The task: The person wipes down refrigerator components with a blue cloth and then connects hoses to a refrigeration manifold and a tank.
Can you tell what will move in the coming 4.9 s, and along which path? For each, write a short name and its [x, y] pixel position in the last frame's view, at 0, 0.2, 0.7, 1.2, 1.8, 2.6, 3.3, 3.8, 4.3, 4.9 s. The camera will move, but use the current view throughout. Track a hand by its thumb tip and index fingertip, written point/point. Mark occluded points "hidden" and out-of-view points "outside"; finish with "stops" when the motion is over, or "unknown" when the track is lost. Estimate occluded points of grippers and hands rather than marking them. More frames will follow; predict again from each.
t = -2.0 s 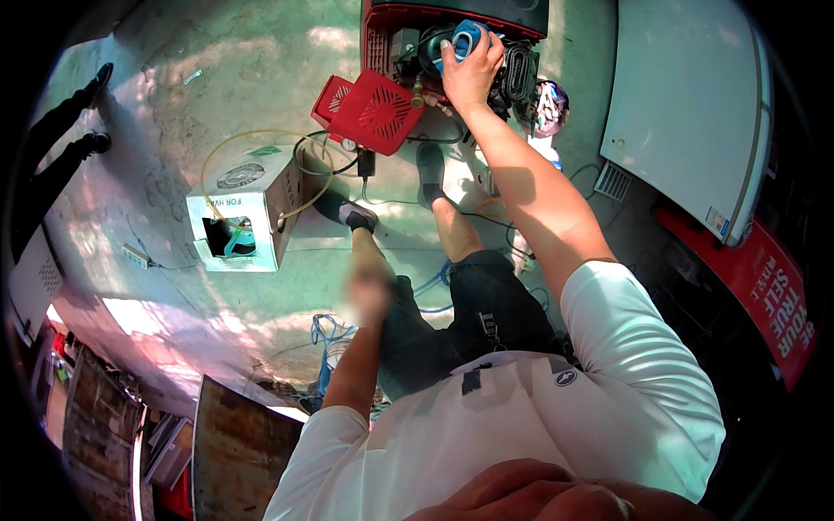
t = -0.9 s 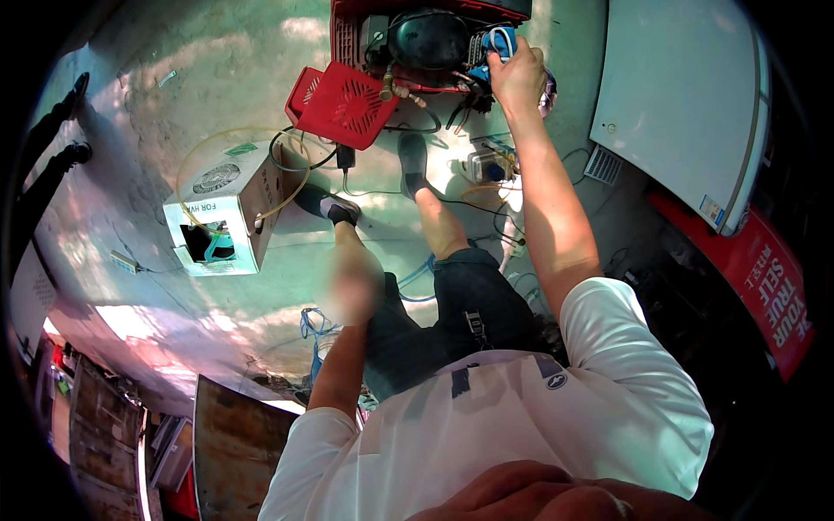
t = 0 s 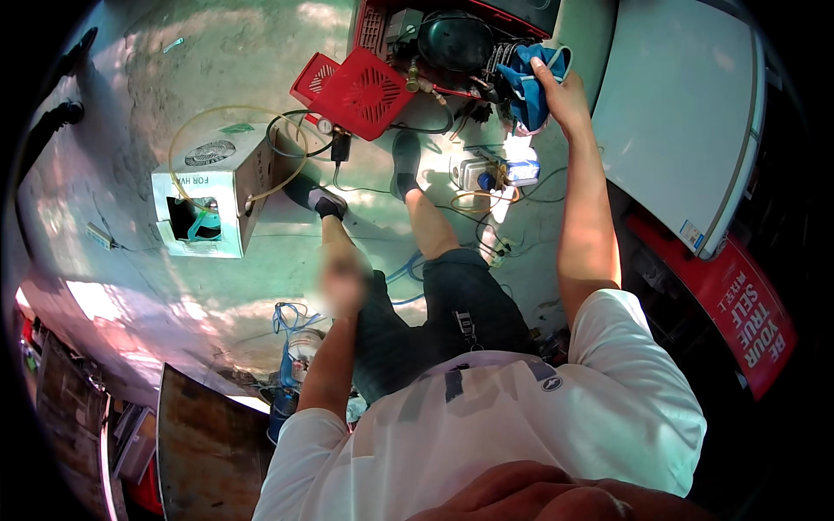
blue cloth with white trim: [529, 83] [555, 59] [513, 58] [509, 70] [504, 83] [489, 60] [507, 65] [490, 57] stops
left hand: [354, 268]/[336, 263] [356, 267]/[337, 263] [356, 269]/[336, 264] [349, 273]/[334, 265] [488, 62]/[479, 50] [483, 52]/[468, 41] [497, 45]/[490, 31] [460, 77]/[467, 61] [493, 43]/[475, 41] [478, 49]/[472, 42]
right hand: [532, 61]/[537, 65] [576, 50]/[568, 46] [530, 58]/[549, 49] [537, 89]/[527, 56] [520, 112]/[532, 78] [499, 91]/[502, 79] [514, 136]/[514, 112] [476, 114]/[485, 85] [483, 93]/[498, 72] [476, 97]/[496, 76]

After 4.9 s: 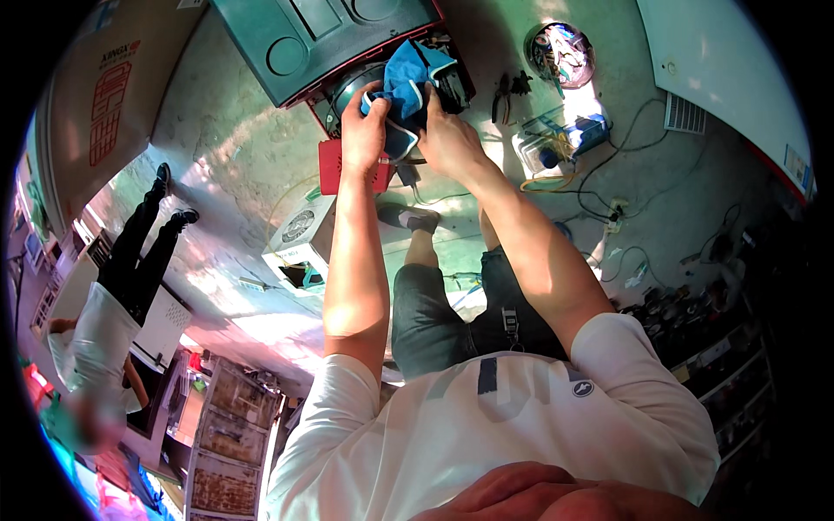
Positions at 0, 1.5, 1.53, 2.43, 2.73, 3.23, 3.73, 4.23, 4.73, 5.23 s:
blue cloth with white trim: [405, 89] [413, 81] [412, 82] [426, 85] [420, 89] [417, 104] [418, 130] [435, 202] [463, 146] [456, 131]
left hand: [379, 99]/[382, 86] [419, 105]/[413, 81] [419, 104]/[412, 80] [419, 71]/[404, 85] [411, 71]/[397, 82] [407, 71]/[390, 78] [385, 115]/[392, 123] [389, 227]/[400, 211] [464, 223]/[467, 205] [452, 180]/[453, 161]
right hand: [419, 132]/[438, 89] [434, 123]/[429, 81] [432, 124]/[429, 81] [431, 132]/[440, 91] [434, 131]/[436, 100] [442, 140]/[442, 120] [454, 149]/[453, 141] [461, 173]/[456, 172] [461, 93]/[463, 73] [428, 91]/[439, 72]

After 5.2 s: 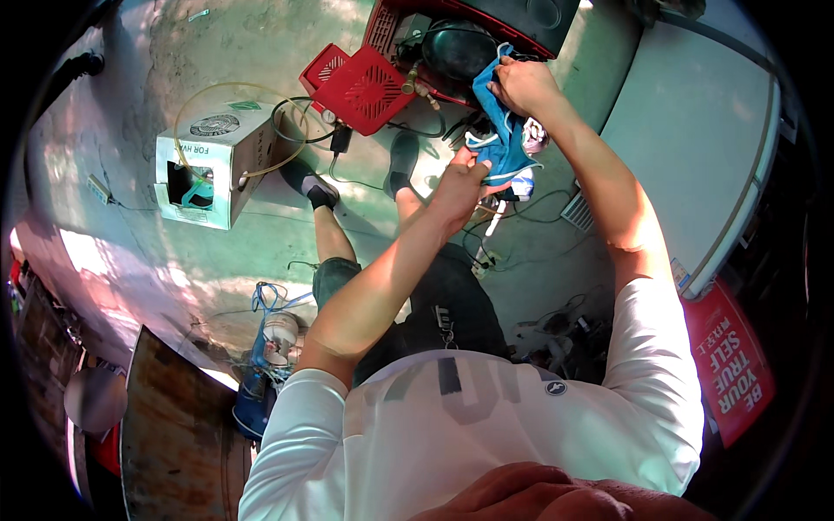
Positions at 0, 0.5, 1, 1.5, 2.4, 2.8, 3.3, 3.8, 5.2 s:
blue cloth with white trim: [500, 128] [498, 123] [501, 122] [505, 106] [518, 86] [532, 69] [535, 69] [547, 78] [542, 79]
left hand: [491, 161]/[491, 148] [491, 153]/[496, 136] [493, 144]/[500, 130] [486, 134]/[496, 124] [497, 85]/[497, 72] [517, 87]/[503, 64] [504, 83]/[498, 63] [497, 70]/[484, 56] [491, 60]/[478, 53]
right hand: [492, 85]/[506, 80] [498, 93]/[500, 76] [507, 84]/[503, 70] [519, 124]/[512, 86] [513, 112]/[517, 79] [506, 103]/[513, 77] [502, 103]/[505, 80] [508, 118]/[517, 101] [489, 98]/[492, 83]

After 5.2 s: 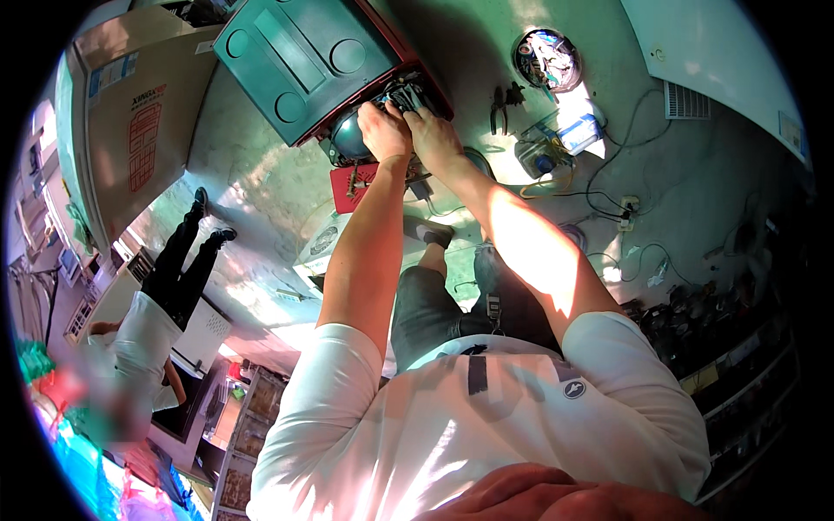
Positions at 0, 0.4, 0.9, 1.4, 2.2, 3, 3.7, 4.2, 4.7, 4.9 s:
blue cloth with white trim: [395, 104] [387, 113] [385, 125] stops
left hand: [391, 101]/[378, 109] [377, 104]/[358, 119] [368, 118]/[378, 119] [382, 224]/[390, 221] [390, 357]/[393, 352] [356, 359]/[354, 360] [332, 354]/[332, 349] [342, 363]/[344, 356] stops
right hand: [416, 129]/[410, 115] [487, 181]/[487, 164] [554, 221]/[557, 217] [549, 231]/[548, 226] [530, 319]/[534, 313] [529, 330]/[528, 329] [465, 373]/[466, 374] [464, 371]/[465, 365] [477, 375]/[478, 373] [478, 366]/[478, 363]

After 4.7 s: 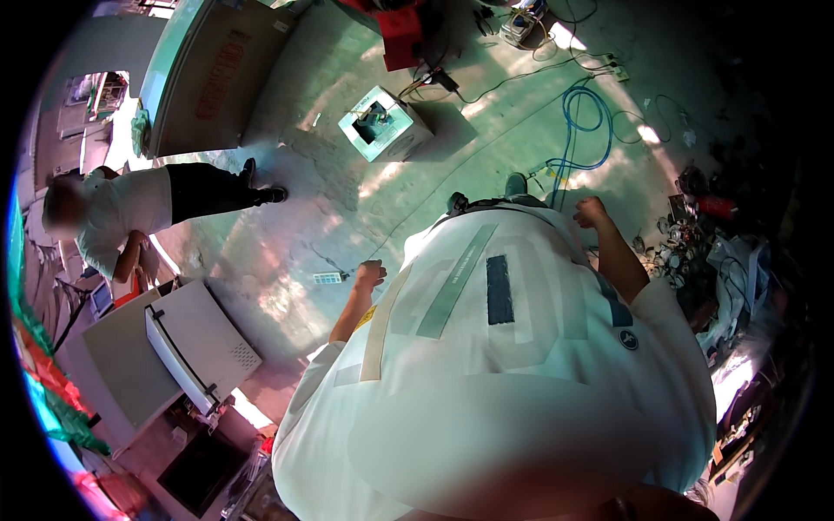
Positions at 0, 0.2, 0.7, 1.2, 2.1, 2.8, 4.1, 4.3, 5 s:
left hand: [382, 256]/[383, 258] [385, 227]/[388, 227] [410, 187]/[409, 191] [423, 156]/[421, 165] [501, 113]/[495, 138] [515, 105]/[513, 122] stops
right hand: [573, 203]/[574, 207] [566, 185]/[566, 189] [591, 193]/[589, 197] [581, 169]/[581, 177] outside outside stops

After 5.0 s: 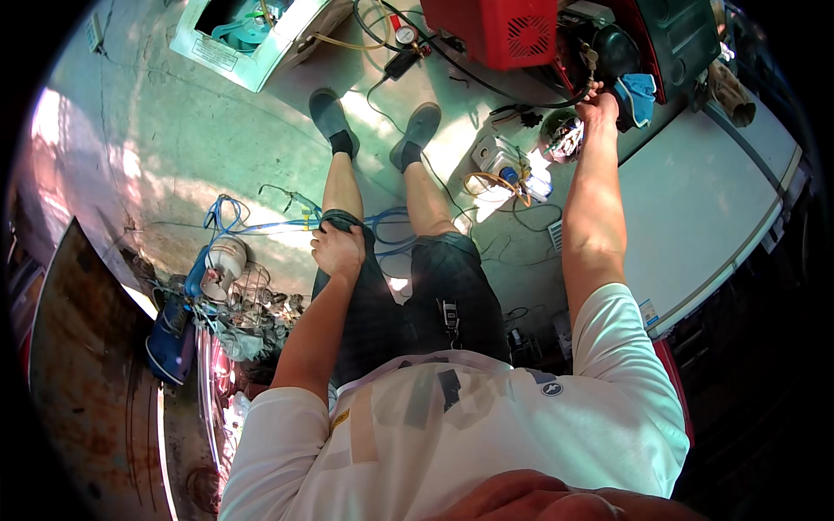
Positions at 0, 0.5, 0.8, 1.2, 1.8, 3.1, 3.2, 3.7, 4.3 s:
black charging hose with red and brass ends: [356, 13] [356, 10] [352, 9] [351, 8] [357, 9] [386, 48] [387, 60] [402, 72] [406, 65]
left hand: [352, 226]/[328, 229] [343, 230]/[328, 228] [380, 255]/[379, 241] [393, 347]/[404, 338] [405, 96]/[402, 82] [426, 74]/[423, 74] [430, 82]/[428, 79] [446, 107]/[447, 106] [449, 86]/[448, 87]
right hand: [597, 85]/[599, 81] [596, 90]/[597, 82] [595, 87]/[594, 78] [592, 87]/[586, 78] [536, 127]/[524, 134] [609, 89]/[613, 85] [611, 87]/[615, 87] [617, 93]/[617, 91] [614, 94]/[613, 89]

